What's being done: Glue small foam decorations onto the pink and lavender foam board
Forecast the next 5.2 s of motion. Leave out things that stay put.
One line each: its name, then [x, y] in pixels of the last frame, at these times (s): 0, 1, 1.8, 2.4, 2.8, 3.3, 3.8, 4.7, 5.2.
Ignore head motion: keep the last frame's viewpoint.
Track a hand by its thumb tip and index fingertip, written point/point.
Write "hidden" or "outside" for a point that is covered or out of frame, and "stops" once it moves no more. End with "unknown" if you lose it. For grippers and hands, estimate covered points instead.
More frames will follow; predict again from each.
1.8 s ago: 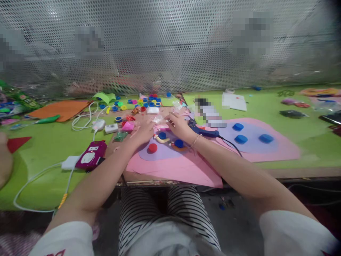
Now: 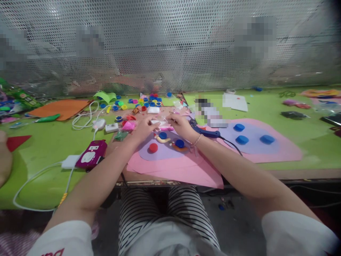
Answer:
white clay packet in clear wrap: [157, 122] [155, 121] [153, 121] [153, 121] [152, 121] [153, 121] [154, 122] [167, 117] [172, 115]
left hand: [160, 123]/[158, 122] [157, 121]/[154, 119] [161, 123]/[158, 118] [161, 123]/[158, 119] [160, 123]/[159, 118] [160, 122]/[159, 118] [153, 116]/[155, 115] [151, 118]/[150, 118] [154, 125]/[155, 124]
right hand: [169, 120]/[165, 121] [167, 125]/[162, 119] [164, 131]/[158, 114] [164, 131]/[158, 115] [164, 131]/[158, 115] [164, 129]/[159, 116] [167, 123]/[164, 117] [174, 115]/[173, 111] [173, 118]/[175, 109]

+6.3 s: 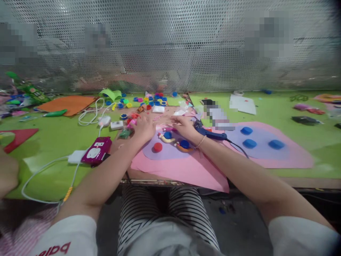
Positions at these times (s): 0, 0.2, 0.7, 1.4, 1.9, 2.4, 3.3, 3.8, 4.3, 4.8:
white clay packet in clear wrap: [179, 113] [179, 113] [179, 113] [177, 114] [176, 114] [174, 114] [168, 117] stops
magenta clay packet in clear wrap: hidden hidden hidden hidden [183, 116] [181, 115] [157, 110] [156, 113] [158, 118] [158, 118]
left hand: [154, 124]/[151, 118] [154, 123]/[151, 118] [150, 123]/[149, 122] [154, 124]/[153, 120] [156, 125]/[155, 126] [157, 126]/[154, 123] [161, 115]/[164, 115] [161, 117]/[158, 110] [164, 117]/[163, 118] [164, 116]/[161, 123]

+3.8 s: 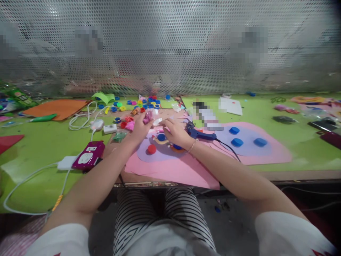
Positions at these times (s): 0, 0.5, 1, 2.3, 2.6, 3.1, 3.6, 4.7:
magenta clay packet in clear wrap: [149, 116] [151, 120] [151, 121] [154, 125] [153, 124] [152, 124] [154, 125] [154, 125]
left hand: [154, 120]/[151, 113] [157, 119]/[156, 121] [157, 119]/[154, 126] [162, 125]/[159, 129] [160, 123]/[158, 129] [160, 122]/[156, 128] [160, 124]/[159, 129] [161, 126]/[160, 129]
right hand: [165, 128]/[158, 126] [164, 127]/[158, 119] [164, 127]/[158, 117] [162, 125]/[164, 126] [163, 121]/[166, 123] [173, 118]/[168, 120] [166, 125]/[163, 124] [163, 129]/[165, 129]

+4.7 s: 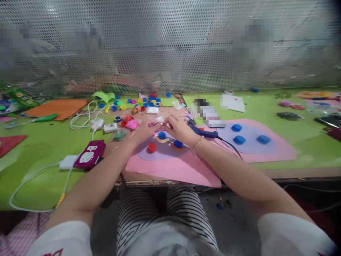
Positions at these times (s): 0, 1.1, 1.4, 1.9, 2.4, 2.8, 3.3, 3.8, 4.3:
left hand: [162, 124]/[160, 127] [157, 122]/[155, 126] [155, 118]/[155, 120] [158, 120]/[158, 122] [160, 126]/[162, 123] [160, 125]/[160, 127] [162, 124]/[158, 124] [163, 126]/[162, 123] [163, 126]/[160, 127]
right hand: [163, 127]/[165, 127] [174, 111]/[177, 115] [174, 116]/[174, 113] [170, 118]/[170, 120] [168, 122]/[164, 122] [166, 123]/[161, 122] [164, 126]/[163, 123] [165, 124]/[165, 128] [164, 126]/[162, 129]

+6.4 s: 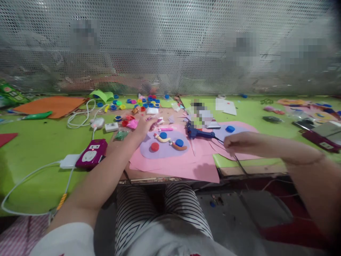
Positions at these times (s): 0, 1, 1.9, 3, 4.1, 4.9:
magenta clay packet in clear wrap: [153, 124] hidden [164, 125] [158, 129] [159, 131] hidden
left hand: [158, 120]/[156, 121] [147, 128]/[144, 118] [166, 129]/[166, 130] [159, 124]/[158, 124] [164, 124]/[163, 126] [150, 123]/[154, 121]
right hand: [221, 146]/[225, 147] [172, 123]/[176, 128] [171, 122]/[174, 127] [173, 118]/[173, 124] [167, 132]/[165, 135] [169, 132]/[168, 134]

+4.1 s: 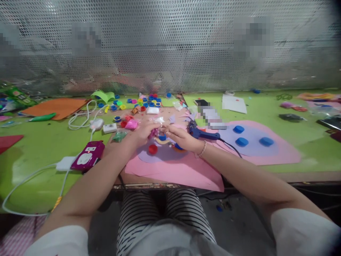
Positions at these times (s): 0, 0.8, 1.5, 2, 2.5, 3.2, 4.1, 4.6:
magenta clay packet in clear wrap: [156, 132] hidden hidden hidden hidden hidden [137, 130] [137, 130]
pink clay stick: hidden [163, 130] [163, 121] [160, 121] [163, 126] [163, 128] [167, 133] [167, 133]
left hand: [163, 124]/[161, 126] [149, 124]/[153, 121] [163, 122]/[161, 120] [161, 120]/[158, 120] [164, 124]/[164, 121] [165, 126]/[166, 123] [169, 132]/[170, 129] [168, 132]/[170, 129]
right hand: [165, 134]/[163, 137] [169, 132]/[168, 134] [164, 126]/[166, 127] [163, 130]/[166, 129] [172, 118]/[170, 123] [171, 123]/[172, 119] [172, 121]/[171, 122] [171, 122]/[171, 123]

